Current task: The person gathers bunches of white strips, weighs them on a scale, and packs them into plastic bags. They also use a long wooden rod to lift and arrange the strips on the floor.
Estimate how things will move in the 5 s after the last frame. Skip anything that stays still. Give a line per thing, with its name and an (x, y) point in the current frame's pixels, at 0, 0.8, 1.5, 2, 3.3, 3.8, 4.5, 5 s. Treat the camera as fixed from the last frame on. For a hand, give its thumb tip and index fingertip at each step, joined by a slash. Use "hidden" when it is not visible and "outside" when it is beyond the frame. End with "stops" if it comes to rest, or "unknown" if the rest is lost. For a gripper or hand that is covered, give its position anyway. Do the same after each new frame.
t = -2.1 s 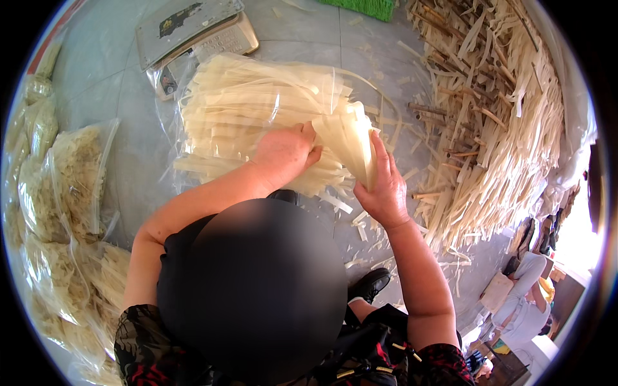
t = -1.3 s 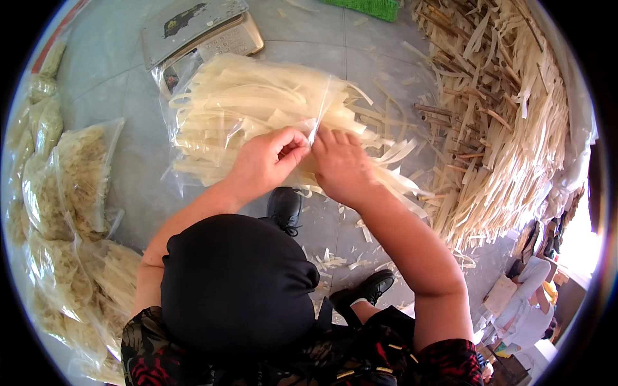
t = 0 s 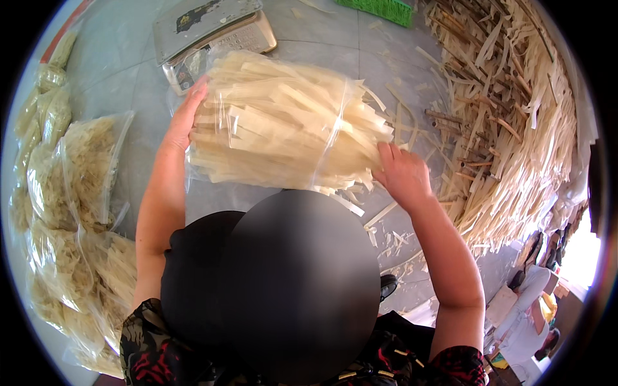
clear plastic bag of white strips: (275, 122) (265, 119) (269, 114) (279, 119) (250, 129) (186, 19) (205, 1) (205, 1)
handful of white strips: (323, 124) (315, 120) (307, 115) hidden hidden hidden hidden hidden
left hand: (202, 85)/(208, 77) (295, 141)/(289, 99) (308, 156)/(326, 133) (273, 120)/(283, 98) (278, 179)/(285, 171) (219, 43)/(229, 38) (265, 142)/(259, 122) (302, 178)/(311, 176)
right hand: (377, 173)/(384, 147) (349, 161)/(354, 141) (351, 164)/(357, 147) (398, 160)/(401, 144) (292, 188)/(291, 168) outside (364, 115)/(368, 97) (370, 215)/(370, 189)

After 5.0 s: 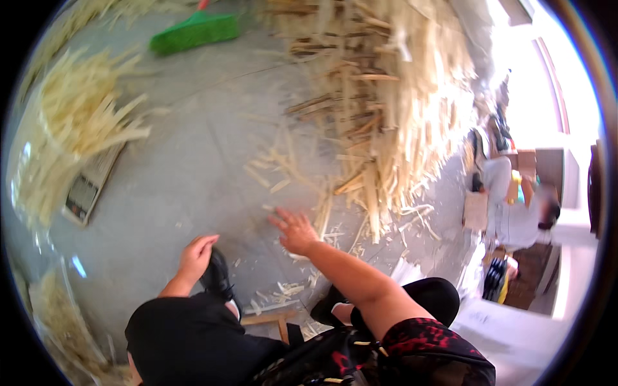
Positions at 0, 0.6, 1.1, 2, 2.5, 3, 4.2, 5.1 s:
long wooden rod: hidden hidden (445, 26) (474, 160) (403, 164) (439, 149) (306, 245) (333, 250)
large bunch of looped white strips: hidden hidden (448, 59) (470, 173) (422, 167) (409, 178) (306, 247) (334, 253)
left hand: (210, 244)/(215, 237) (276, 378)/(293, 362) (264, 327)/(276, 315) (311, 358)/(311, 328) (289, 239)/(273, 226) (230, 275)/(219, 257) (146, 226)/(142, 213) (144, 184)/(158, 180)
right hand: (290, 234)/(276, 212) (393, 45)/(382, 42) (432, 15)/(422, 11) (369, 214)/(364, 215) (246, 301)/(249, 284) (511, 248)/(509, 226) (424, 240)/(415, 239) (432, 256)/(419, 244)

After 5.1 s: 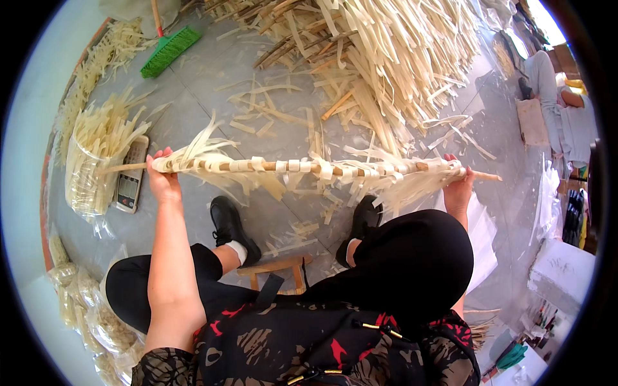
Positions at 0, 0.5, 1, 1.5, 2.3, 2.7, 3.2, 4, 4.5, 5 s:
long wooden rod: (304, 167) (312, 173) (310, 164) (300, 154) (322, 145) (326, 154) (330, 169) (368, 191) (380, 213) (429, 258)
large bunch of looped white strips: (307, 170) (317, 169) (314, 160) (316, 160) (304, 164) (293, 158) (279, 153) (269, 156) (251, 144) (247, 142)
left hand: (147, 156)/(159, 152) (165, 163)/(180, 158) (180, 154)/(202, 148) (208, 138)/(231, 136) (244, 114)/(237, 115) (357, 173)/(363, 162) (353, 181)/(351, 181) (341, 182)/(340, 178) (318, 168)/(318, 167) (308, 180)/(307, 172)
right hand: (471, 167)/(452, 156) (460, 166)/(445, 155) (456, 159)/(434, 144) (443, 153)/(418, 141) (377, 181)/(378, 175) (381, 191)/(385, 186) (384, 209)/(390, 208) (409, 219)/(413, 210) (462, 261)/(466, 260) (438, 267)/(442, 264)

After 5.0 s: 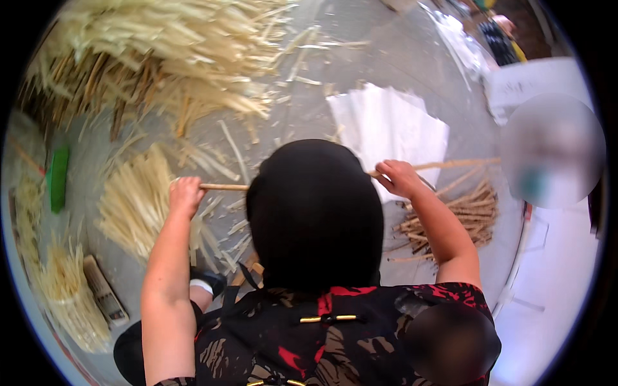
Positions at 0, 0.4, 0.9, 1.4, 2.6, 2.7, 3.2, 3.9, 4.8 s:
clear plastic bag of white strips: (72, 299) (72, 299) (72, 299) (72, 299) (72, 299) (72, 299) (72, 299) (72, 299) (81, 320)
long wooden rod: (357, 176) (386, 184) hidden hidden hidden hidden hidden hidden hidden
handful of white strips: hidden hidden hidden hidden (108, 267) (107, 269) (106, 277) (65, 250) (68, 265)
left hand: (206, 192)/(201, 186) (224, 188)/(222, 172) (100, 225)/(98, 210) (99, 263)/(100, 256) (105, 265)/(107, 256) (104, 267)/(106, 257) (100, 277)/(98, 262) (61, 291)/(65, 299) (70, 302)/(72, 305)
right hand: (377, 177)/(378, 171) (348, 191)/(348, 184) (409, 165)/(408, 154) (95, 213)/(96, 197) (103, 262)/(98, 251) (94, 260)/(90, 247) (84, 289)/(63, 279) (81, 261)/(68, 245) (73, 261)/(63, 261)

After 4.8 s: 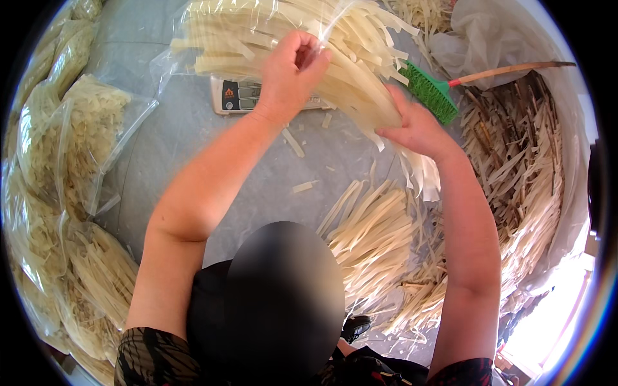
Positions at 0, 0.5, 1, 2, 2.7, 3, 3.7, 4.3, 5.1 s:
clear plastic bag of white strips: (266, 37) (266, 37) (266, 39) (277, 48) (283, 52) stops
handful of white strips: (377, 104) (360, 76) (367, 82) (334, 68) hidden hidden hidden hidden hidden
handful of white strips: hidden hidden hidden hidden hidden (348, 210) (320, 221) (309, 216) (332, 185)
left hand: (325, 56)/(315, 51) (299, 59)/(299, 51) (305, 79)/(300, 62) (179, 27)/(189, 27) (293, 175)/(296, 170) (341, 197)/(336, 192) (323, 210)/(313, 192) (323, 208)/(318, 200) (347, 200)/(347, 184)
right hand: (382, 133)/(383, 90) (374, 102)/(373, 61) (383, 103)/(382, 66) (353, 96)/(368, 70) (387, 215)/(393, 215) (340, 212)/(361, 202) (374, 220)/(393, 219) (307, 230)/(318, 216) (323, 223)/(344, 188)

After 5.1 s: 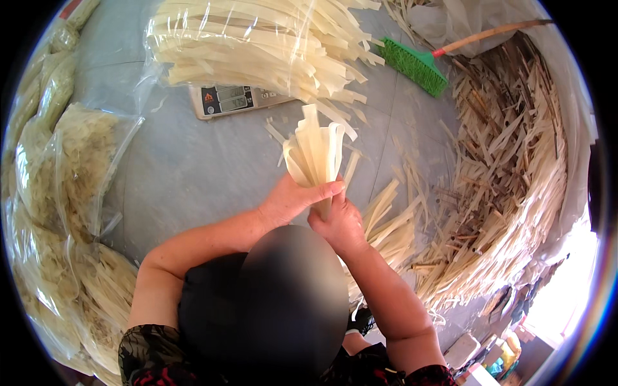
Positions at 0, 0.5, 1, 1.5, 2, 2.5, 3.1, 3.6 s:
clear plastic bag of white strips: (246, 43) (246, 43) (246, 43) (234, 40) (224, 38) (215, 42) stops
handful of white strips: (319, 174) (374, 161) (427, 121) (407, 70) (339, 66) (338, 62) (340, 55) (336, 50)
left hand: (334, 187)/(334, 170) (331, 153)/(318, 128) (325, 37)/(296, 18) (302, 48)/(285, 42) (240, 11)/(249, 22) (272, 7)/(250, 26) (286, 27)/(266, 32) (286, 56)/(272, 45)
right hand: (316, 213)/(334, 175) (360, 193)/(393, 151) (411, 150)/(440, 107) (389, 95)/(405, 49) (354, 96)/(353, 56) (375, 96)/(364, 66) (367, 74)/(361, 47) (354, 71)/(354, 52)

